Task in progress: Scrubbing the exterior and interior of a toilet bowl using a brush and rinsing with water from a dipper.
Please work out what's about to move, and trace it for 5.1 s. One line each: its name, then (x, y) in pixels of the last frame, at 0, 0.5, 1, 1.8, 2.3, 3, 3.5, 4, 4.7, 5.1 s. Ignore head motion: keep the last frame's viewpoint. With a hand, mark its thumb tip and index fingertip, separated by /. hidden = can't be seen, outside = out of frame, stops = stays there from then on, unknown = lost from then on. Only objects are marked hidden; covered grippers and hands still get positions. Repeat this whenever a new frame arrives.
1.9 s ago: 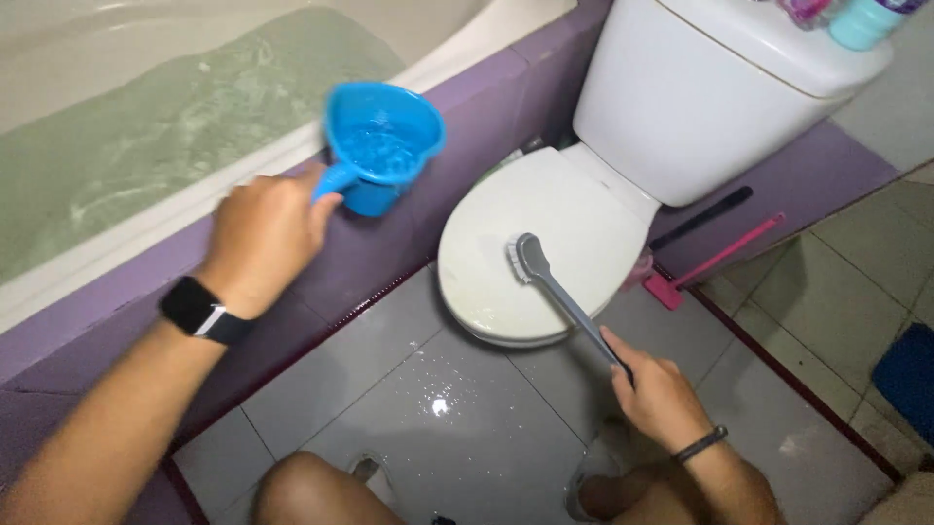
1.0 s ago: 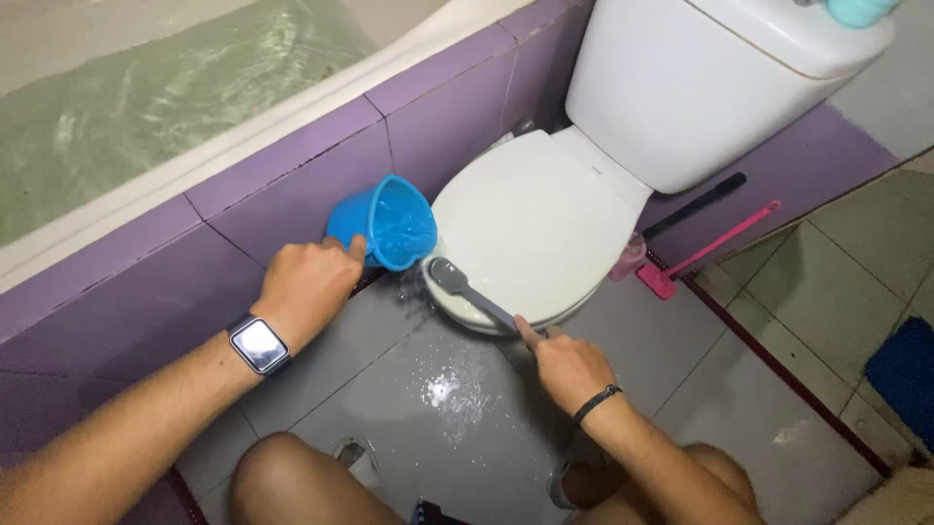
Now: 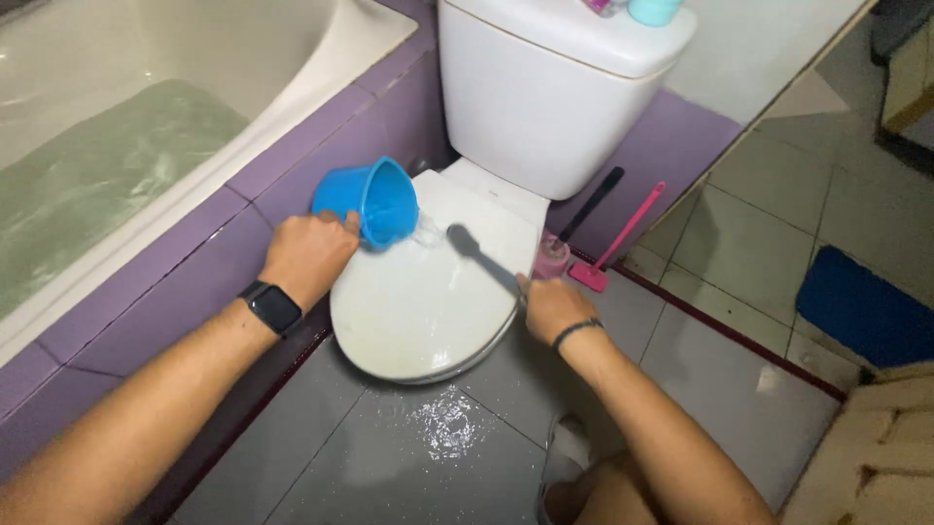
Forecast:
blue plastic water dipper: (366, 203) (389, 172) (296, 240) outside outside outside outside stops
gray toilet brush with white bristles: (499, 274) (505, 254) (398, 356) (490, 329) (464, 343) (490, 375) (517, 361) (572, 318) (617, 314) (588, 319)
white toilet lid: (432, 277) (432, 277) (432, 277) (432, 277) (432, 277) (432, 277) (432, 277) (431, 259) (535, 115) (531, 115)
left hand: (331, 230)/(341, 227) (352, 205)/(369, 194) (240, 303)/(276, 275) outside outside outside (353, 357)/(354, 361) (357, 326)/(345, 334) (544, 32)/(497, 21) (536, 58)/(516, 40)
right hand: (533, 304)/(527, 296) (536, 292)/(524, 280) (452, 388)/(428, 361) (531, 377)/(522, 341) (504, 387)/(490, 349) (505, 402)/(505, 372) (522, 396)/(531, 371) (574, 371)/(584, 344) (618, 368)/(625, 342) (604, 371)/(604, 351)

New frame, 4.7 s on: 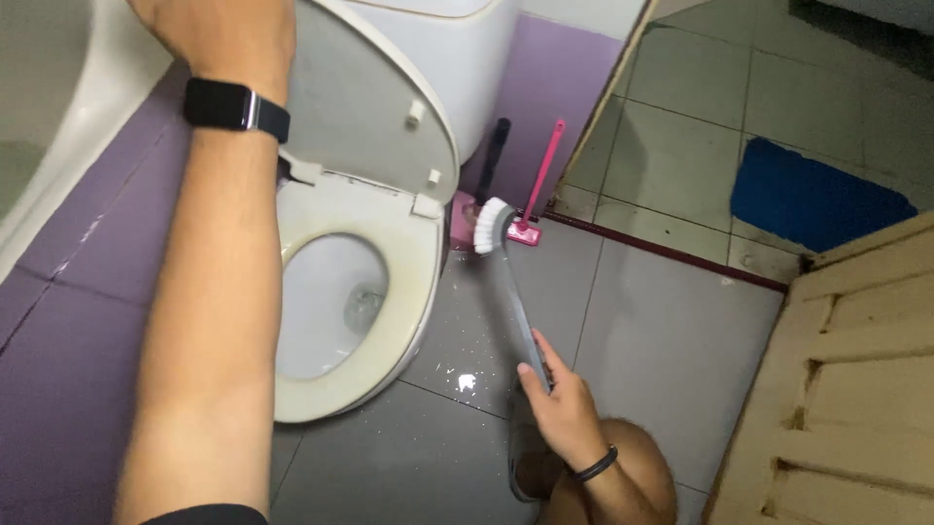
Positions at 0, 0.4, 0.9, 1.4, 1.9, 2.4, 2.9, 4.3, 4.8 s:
gray toilet brush with white bristles: (517, 303) (489, 315) (383, 84) (346, 84) (328, 150) (387, 212) (294, 273) (384, 370) (415, 346)
left hand: outside (315, 30)/(284, 10) (255, 394)/(222, 362) (168, 469)/(188, 441) (166, 472)/(188, 475) (145, 484)/(168, 479) (146, 488)/(170, 484) outside unknown
right hand: (524, 368)/(533, 330) (513, 372)/(514, 345) (462, 174)/(424, 113) (416, 175)/(382, 102) (387, 202)/(366, 159) (438, 256)/(419, 216) (325, 300)/(325, 284) (423, 390)/(432, 369) (456, 362)/(470, 364)

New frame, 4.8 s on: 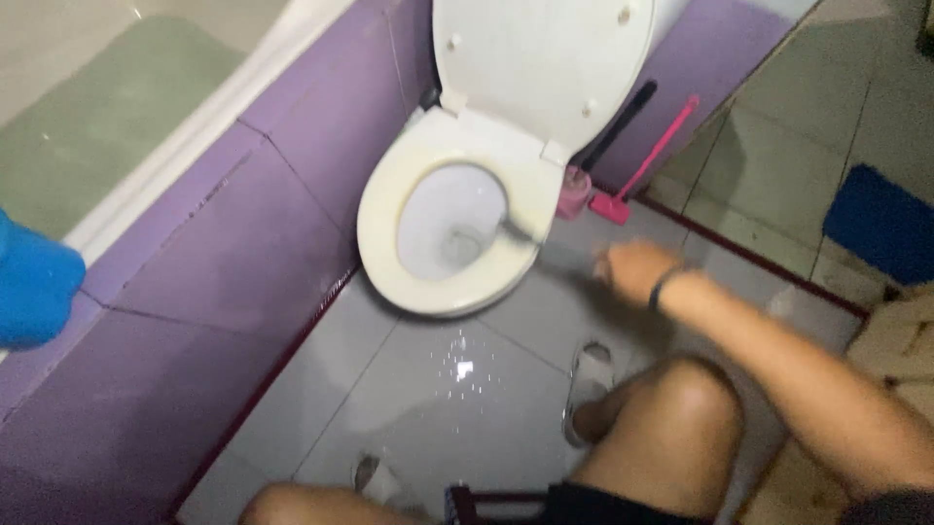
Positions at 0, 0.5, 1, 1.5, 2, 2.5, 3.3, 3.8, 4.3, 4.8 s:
blue plastic water dipper: (31, 283) (105, 250) outside outside outside outside (341, 240) (354, 279) (315, 332) (353, 342)
gray toilet brush with white bristles: (559, 252) (567, 169) (493, 160) (455, 171) (504, 215) (509, 231) (434, 329) (419, 332) (343, 385) (361, 375)
right hand: (600, 270)/(606, 278) (612, 200)/(597, 189) (529, 199)/(519, 177) (483, 210)/(484, 186) (528, 254)/(533, 236) (531, 280)/(539, 255) (415, 335)/(419, 343) (377, 308)/(395, 340) (323, 346)/(326, 389) (362, 388)/(361, 393)

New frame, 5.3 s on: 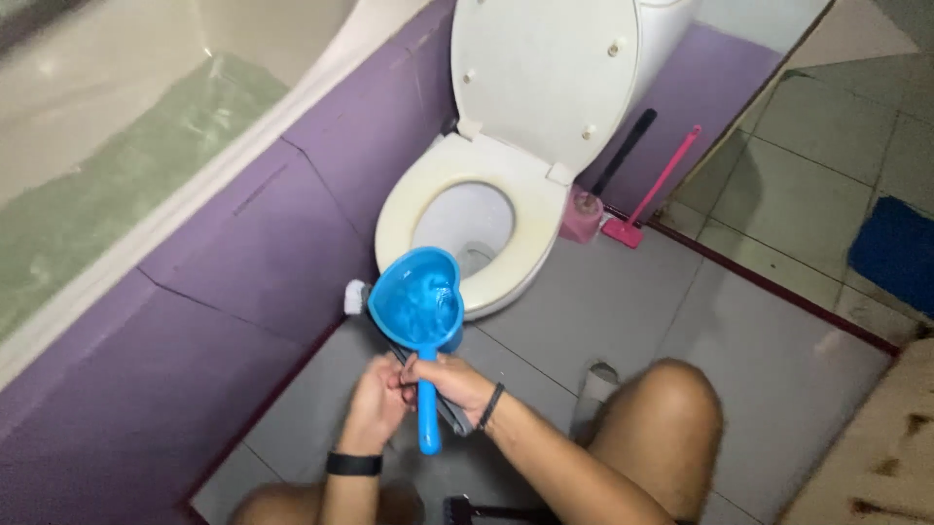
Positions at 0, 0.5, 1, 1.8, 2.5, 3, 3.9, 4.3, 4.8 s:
blue plastic water dipper: (420, 303) (440, 281) (471, 246) (454, 156) (553, 173) (474, 154) (477, 258) (558, 224) (614, 185)
gray toilet brush with white bristles: (404, 360) (365, 308) (379, 293) (373, 272) (386, 264) (345, 263) (377, 290) (427, 310) (458, 294)
left hand: (396, 365)/(387, 381) (370, 314)/(362, 298) (379, 322)/(373, 291) (365, 309)/(366, 286) (384, 292)/(378, 276) (346, 293)/(338, 276) (376, 323)/(373, 301) (420, 344)/(416, 316) (454, 329)/(448, 302)
right hand: (404, 376)/(404, 377) (430, 343)/(434, 343) (466, 287)/(470, 292) (447, 161)/(450, 174) (540, 169)/(544, 185) (453, 168)/(468, 181) (470, 307)/(484, 317) (533, 269)/(551, 284) (569, 214)/(574, 238)

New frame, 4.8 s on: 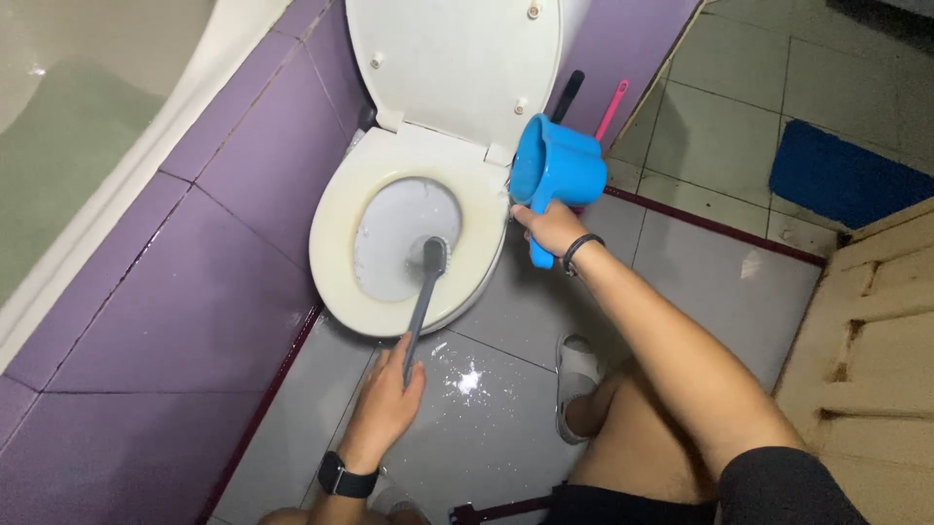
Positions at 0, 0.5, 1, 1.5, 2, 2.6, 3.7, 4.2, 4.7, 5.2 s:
blue plastic water dipper: (556, 166) (531, 195) (371, 208) (372, 166) (481, 200) (524, 192) (590, 172) (531, 203) (528, 209) (510, 211)
gray toilet brush with white bristles: (416, 321) (418, 327) (349, 340) (272, 339) (315, 336) (444, 361) (343, 293) (328, 319) (356, 351) (382, 378)
left hand: (420, 362)/(407, 330) (418, 380)/(408, 346) (362, 388)/(347, 358) (289, 400)/(277, 365) (319, 400)/(316, 359) (423, 435)/(435, 376) (336, 350)/(341, 307) (316, 382)/(321, 336) (341, 434)/(345, 375) (369, 469)/(370, 403)
right hand: (516, 205)/(527, 230) (499, 252)/(517, 249) (378, 310)/(401, 276) (395, 267)/(417, 236) (491, 292)/(507, 265) (523, 290)/(540, 269) (573, 267)/(584, 257) (528, 289)/(543, 284) (527, 293)/(541, 286) (514, 294)/(529, 288)

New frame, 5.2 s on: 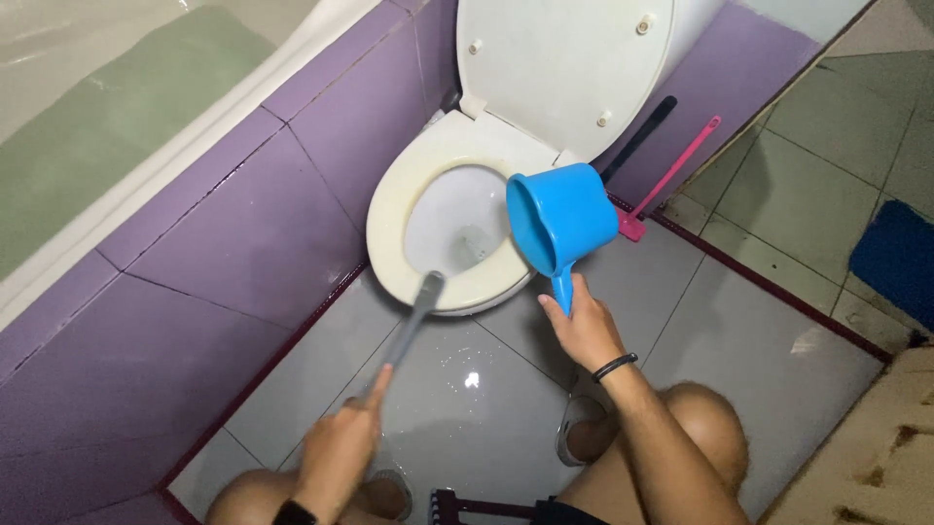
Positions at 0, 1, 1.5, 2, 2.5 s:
blue plastic water dipper: (562, 219) (638, 204) outside outside (329, 289)
gray toilet brush with white bristles: (400, 344) (400, 337) (323, 306) (341, 297) (267, 329)
white toilet lid: (562, 66) (562, 66) (548, 31) (528, 51) (451, 176)
left hand: (367, 424)/(383, 364) (367, 404)/(377, 355) (326, 366)/(305, 356) (337, 352)/(322, 338) (285, 381)/(279, 371)
right hand: (544, 299)/(561, 298) (605, 290)/(620, 297) outside (601, 17)/outside (424, 244)/(424, 258)

